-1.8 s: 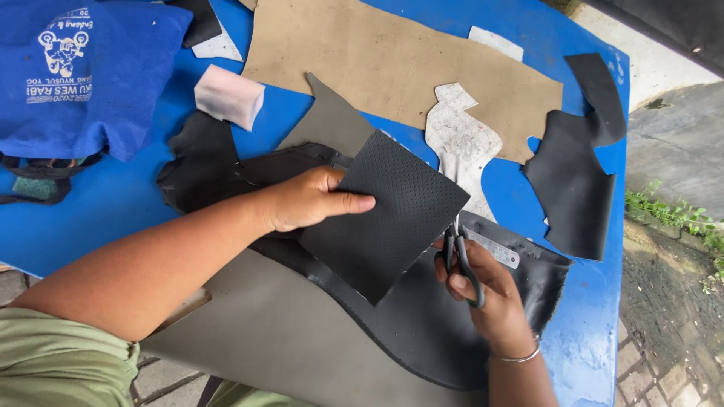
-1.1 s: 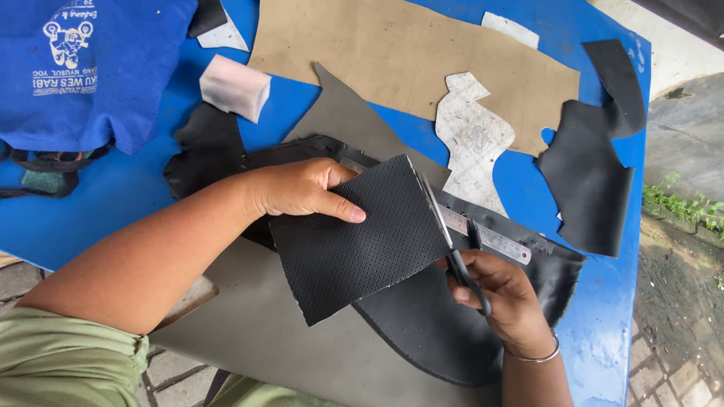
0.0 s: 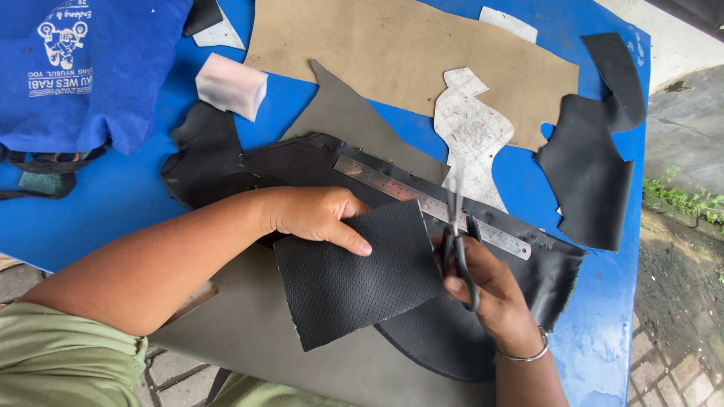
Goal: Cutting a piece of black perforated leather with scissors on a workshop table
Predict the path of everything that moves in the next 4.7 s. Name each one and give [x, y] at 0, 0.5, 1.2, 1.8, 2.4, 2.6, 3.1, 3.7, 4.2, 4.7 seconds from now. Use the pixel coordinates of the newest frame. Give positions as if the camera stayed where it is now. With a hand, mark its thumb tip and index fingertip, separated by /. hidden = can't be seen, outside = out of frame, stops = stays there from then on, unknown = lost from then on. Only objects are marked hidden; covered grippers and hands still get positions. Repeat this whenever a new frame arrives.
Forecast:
black perforated leather piece: [359, 275] [429, 208] [392, 149] [386, 142] [378, 147] [381, 150] [397, 172] [404, 193] [407, 215] [351, 219]
black-handled scissors: [455, 235] [524, 222] [456, 227] [435, 235] [435, 233] [436, 235] [445, 239] [452, 232] [465, 226] [455, 253]
left hand: [364, 253]/[371, 257] [372, 269]/[416, 231] [374, 179]/[378, 114] [373, 171]/[373, 123] [372, 177]/[372, 133] [373, 179]/[371, 128] [382, 203]/[387, 147] [383, 219]/[396, 168] [381, 237]/[406, 201] [346, 194]/[369, 195]
right hand: [446, 280]/[432, 245] [466, 244]/[493, 219] [453, 276]/[436, 239] [429, 274]/[415, 247] [429, 272]/[416, 252] [429, 274]/[417, 254] [430, 268]/[433, 274] [436, 267]/[432, 260] [450, 267]/[444, 248] [468, 297]/[439, 265]

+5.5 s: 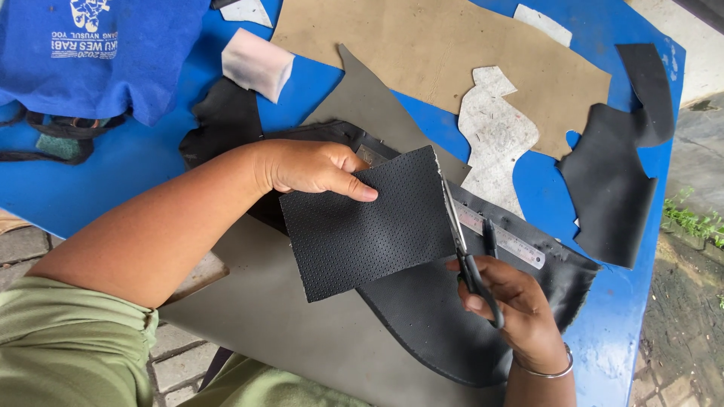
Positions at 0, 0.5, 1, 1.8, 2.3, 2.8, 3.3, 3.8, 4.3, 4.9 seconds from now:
black perforated leather piece: [369, 224] [368, 243] [377, 261] [432, 185] [402, 142] [403, 147] [411, 165] [415, 189] [416, 197] [417, 212]
black-handled scissors: [463, 252] [457, 250] [489, 226] [504, 232] [460, 239] [462, 238] [463, 237] [468, 238] [466, 236] [474, 235]
left hand: [371, 197]/[380, 208] [375, 216]/[378, 231] [386, 234]/[390, 248] [413, 200]/[425, 187] [390, 172]/[401, 129] [390, 175]/[402, 132] [396, 195]/[413, 150] [395, 206]/[412, 169] [396, 213]/[416, 180] [393, 226]/[413, 196]
right hand: [467, 300]/[451, 269] [457, 297]/[450, 269] [459, 275]/[458, 232] [448, 266]/[465, 252] [447, 282]/[445, 253] [453, 281]/[445, 250] [452, 277]/[444, 256] [459, 277]/[447, 264] [452, 278]/[446, 267] [459, 277]/[454, 259]

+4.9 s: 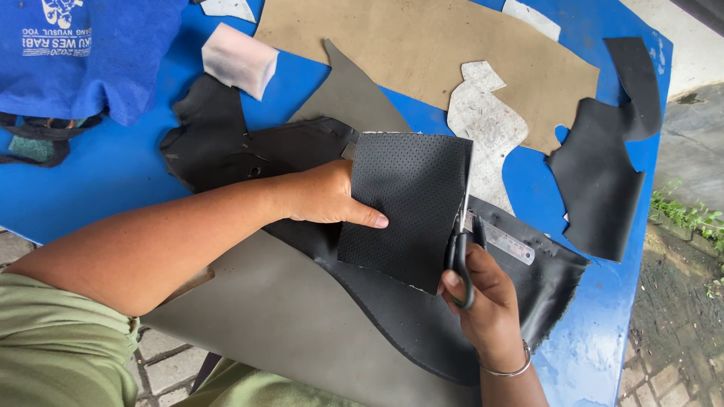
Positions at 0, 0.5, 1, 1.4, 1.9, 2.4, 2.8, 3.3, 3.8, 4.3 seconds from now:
black perforated leather piece: [405, 210] [403, 217] [384, 214] [370, 224] [366, 231] [367, 235] [375, 278] [416, 186] [382, 148] [393, 175]
black-handled scissors: [463, 233] [465, 229] [488, 227] [449, 250] [444, 254] [481, 225] [482, 237] [491, 245] [444, 242] [448, 242]
left hand: [381, 225]/[401, 194] [377, 232]/[400, 205] [386, 191]/[345, 190] [375, 199]/[390, 195] [376, 207]/[390, 208] [377, 212]/[393, 210] [394, 184]/[406, 240] [398, 200]/[410, 181] [372, 150]/[381, 109] [383, 188]/[397, 144]
right hand: [448, 275]/[444, 257] [450, 272]/[445, 251] [477, 275]/[461, 238] [458, 299]/[435, 261] [441, 296]/[433, 268] [469, 273]/[453, 239] [426, 283]/[449, 248] [427, 274]/[453, 256] [434, 289]/[429, 253] [434, 281]/[430, 256]

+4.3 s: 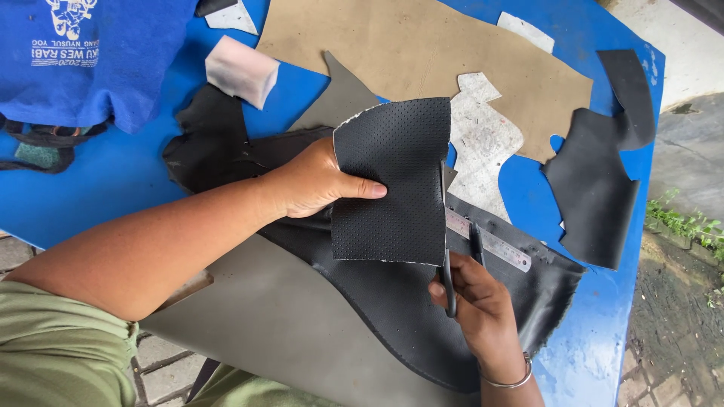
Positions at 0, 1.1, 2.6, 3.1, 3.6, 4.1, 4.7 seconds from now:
black perforated leather piece: [391, 183] [397, 211] [365, 231] [358, 252] [360, 260] [357, 271] [356, 277]
black-handled scissors: [446, 249] [450, 243] [448, 258] [436, 274] [433, 271] [428, 272] [423, 270]
left hand: [381, 195]/[396, 153] [384, 218]/[402, 192] [383, 199]/[380, 215] [377, 224]/[383, 230] [377, 235]/[369, 241] [380, 246]/[346, 237] [383, 250]/[344, 225]
right hand: [432, 287]/[428, 262] [437, 284]/[432, 264] [452, 306]/[435, 269] [440, 316]/[430, 287] [444, 316]/[430, 287] [433, 318]/[423, 286] [424, 315]/[417, 283]

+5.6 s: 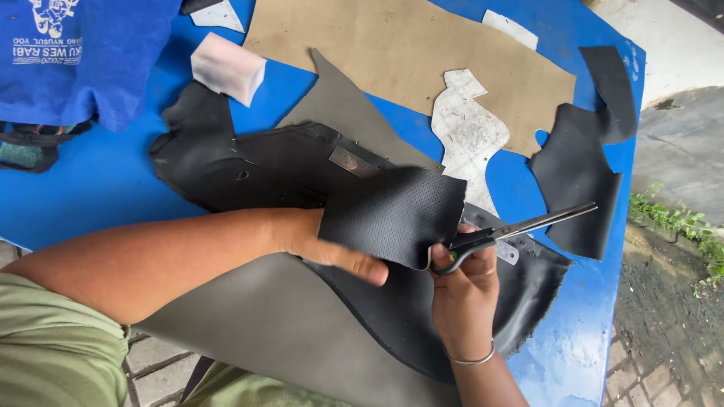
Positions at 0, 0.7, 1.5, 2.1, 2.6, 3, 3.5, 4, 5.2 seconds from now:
black perforated leather piece: [394, 215] [371, 134] [363, 129] [366, 140] [375, 159] [380, 166] [387, 190] [390, 205] [339, 221]
black-handled scissors: [499, 234] [448, 219] [422, 233] [429, 230] [430, 232] [433, 230] [439, 228] [444, 226] [425, 253]
left hand: [379, 278]/[386, 264] [358, 168]/[372, 145] [354, 159]/[360, 121] [354, 172]/[366, 136] [360, 189]/[375, 148] [362, 199]/[378, 160] [366, 219]/[384, 183] [363, 230]/[387, 195] [355, 186]/[368, 188]
right hand: [438, 252]/[462, 231] [436, 258]/[425, 231] [416, 274]/[407, 251] [430, 273]/[412, 245] [422, 274]/[412, 247] [423, 272]/[414, 250] [427, 272]/[419, 256] [432, 271]/[429, 253] [436, 302]/[413, 266]

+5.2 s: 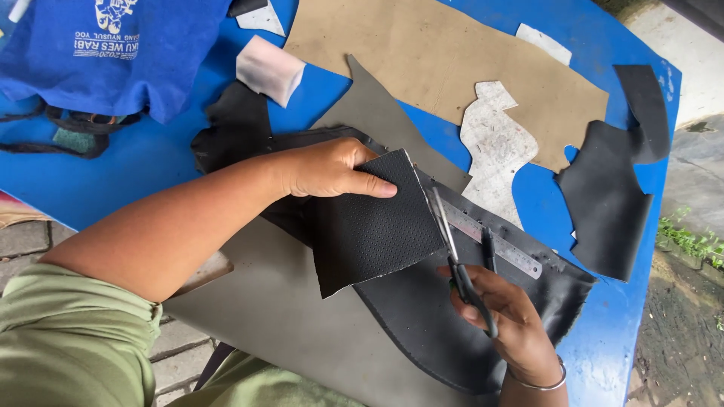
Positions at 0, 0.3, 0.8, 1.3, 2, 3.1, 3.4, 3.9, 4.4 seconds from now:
black perforated leather piece: [371, 224] [371, 231] [367, 244] [368, 240] [368, 250] [359, 271] [356, 276] [377, 287] [436, 229]
black-handled scissors: [455, 261] [446, 259] [442, 260] [446, 266] [441, 266] [430, 262] [473, 250] [467, 246] [513, 248]
left hand: [391, 191]/[401, 194] [393, 194]/[399, 203] [396, 214]/[384, 220] [395, 203]/[410, 205] [396, 216]/[400, 223] [400, 247]/[370, 237] [403, 250]/[364, 229] [409, 249]/[404, 266] [409, 276]/[422, 277]
right hand: [464, 311]/[441, 274] [448, 306]/[436, 274] [444, 304]/[434, 288] [470, 306]/[431, 288] [438, 307]/[428, 282] [432, 305]/[425, 282] [426, 297]/[437, 251] [427, 290]/[435, 256] [454, 265]/[480, 256]

